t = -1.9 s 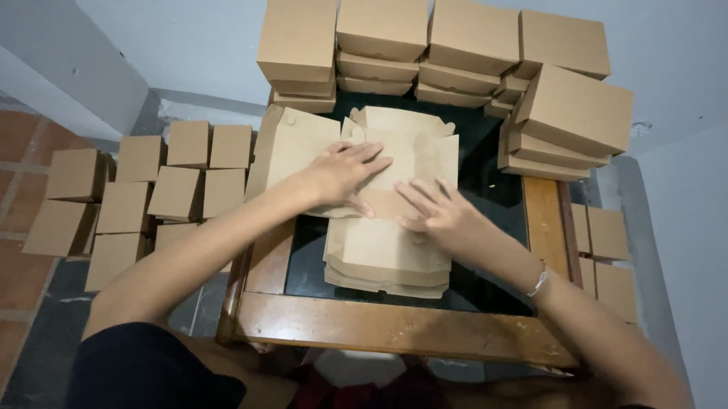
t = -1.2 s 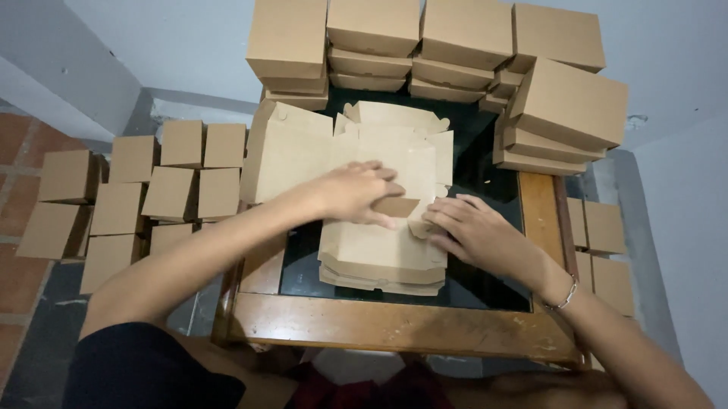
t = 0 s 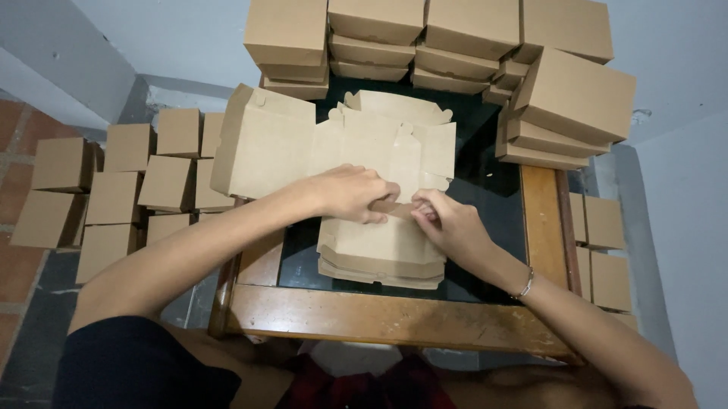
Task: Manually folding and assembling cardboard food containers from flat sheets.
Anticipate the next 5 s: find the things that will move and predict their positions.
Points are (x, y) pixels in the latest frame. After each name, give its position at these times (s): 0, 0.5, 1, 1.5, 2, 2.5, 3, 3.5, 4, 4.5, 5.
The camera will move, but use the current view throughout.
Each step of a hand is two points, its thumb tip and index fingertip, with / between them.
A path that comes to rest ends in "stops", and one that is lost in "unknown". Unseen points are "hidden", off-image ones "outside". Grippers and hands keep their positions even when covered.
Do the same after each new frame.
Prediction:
flat brown cardboard food box blank: (334, 159) (333, 159) (334, 158) (335, 162) (334, 160) (334, 160) (337, 161) (344, 163) (402, 167) (443, 177) (485, 219)
left hand: (382, 221)/(383, 206) (381, 222)/(396, 207) (379, 222)/(400, 209) (382, 224)/(403, 209) (377, 222)/(404, 207) (379, 223)/(406, 207) (377, 220)/(400, 208) (373, 196)/(372, 187) (439, 233)/(459, 187) (430, 273)/(469, 232) (385, 269)/(405, 214)
right hand: (414, 216)/(414, 196) (427, 218)/(408, 222) (431, 215)/(397, 218) (420, 210)/(401, 220) (433, 225)/(406, 223) (430, 216)/(406, 223) (440, 224)/(426, 227) (429, 221)/(420, 217) (427, 228)/(456, 154) (491, 154)/(509, 150) (480, 166)/(475, 144)

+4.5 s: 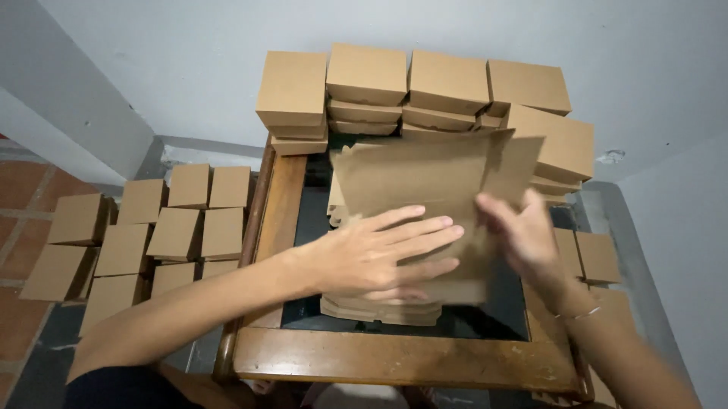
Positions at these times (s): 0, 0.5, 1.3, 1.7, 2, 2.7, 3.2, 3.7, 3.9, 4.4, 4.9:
flat brown cardboard food box blank: (432, 216) (473, 253) (439, 239) (432, 239) (432, 241) (439, 238) stops
left hand: (425, 304)/(457, 264) (384, 304)/(401, 251) (372, 273)/(369, 252) (358, 271)/(354, 257) (366, 270)/(357, 259) (358, 250)/(370, 230) (361, 250)/(371, 232) (362, 251)/(373, 230) (365, 255)/(374, 227) (362, 253)/(376, 228) (369, 228)/(379, 226)
right hand: (474, 195)/(491, 191) (464, 206)/(459, 186) (414, 289)/(400, 273) (395, 289)/(389, 279) (391, 288)/(391, 281) (390, 268)/(379, 262) (385, 272)/(379, 264) (384, 275)/(379, 263) (379, 292)/(363, 265) (383, 273)/(387, 262) (379, 286)/(365, 262)

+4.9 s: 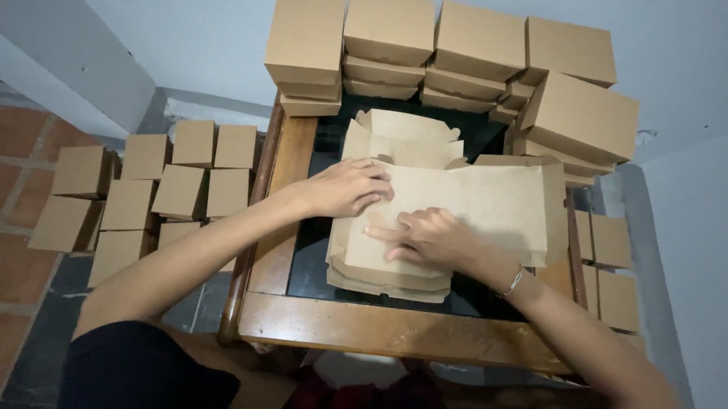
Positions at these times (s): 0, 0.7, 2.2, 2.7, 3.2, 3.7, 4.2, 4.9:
flat brown cardboard food box blank: (453, 212) (448, 208) (425, 199) stops
left hand: (380, 199)/(390, 197) (384, 229)/(369, 220) (360, 248)/(370, 215) (382, 229)/(374, 222) (377, 205)/(373, 205) (379, 210)/(378, 199) (375, 213)/(371, 196) (372, 218)/(374, 197)
right hand: (388, 259)/(374, 234) (425, 278)/(413, 216) (406, 255)/(409, 233) (421, 245)/(423, 237) (416, 239)/(412, 233) (381, 252)/(372, 226) (381, 259)/(372, 229) (387, 259)/(376, 227)

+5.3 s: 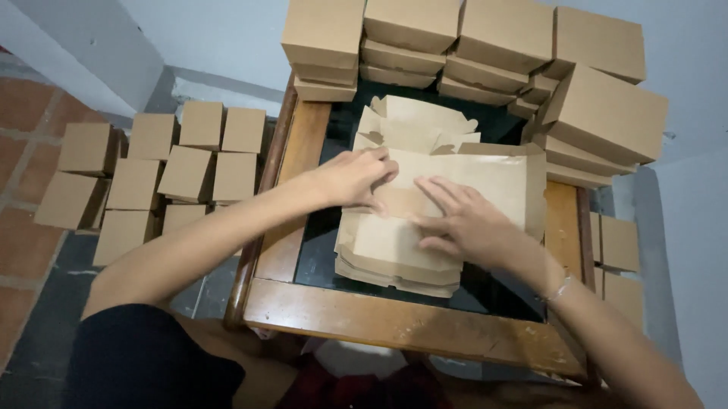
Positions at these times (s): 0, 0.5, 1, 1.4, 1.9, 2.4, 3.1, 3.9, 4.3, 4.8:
flat brown cardboard food box blank: (438, 193) (435, 191) (436, 194) (438, 193) (413, 188) stops
left hand: (382, 216)/(383, 183) (389, 219)/(400, 165) (402, 217)/(405, 164) (419, 226)/(414, 199) (388, 216)/(381, 200) (405, 187)/(390, 203) (396, 209)/(391, 199) (400, 212)/(387, 197) stops
right hand: (418, 251)/(412, 224) (410, 257)/(405, 218) (429, 256)/(416, 217) (433, 257)/(438, 223) (408, 249)/(407, 216) (410, 225)/(418, 219) (438, 219)/(415, 226) (432, 215)/(409, 225) (434, 213)/(413, 224) (441, 220)/(412, 223)

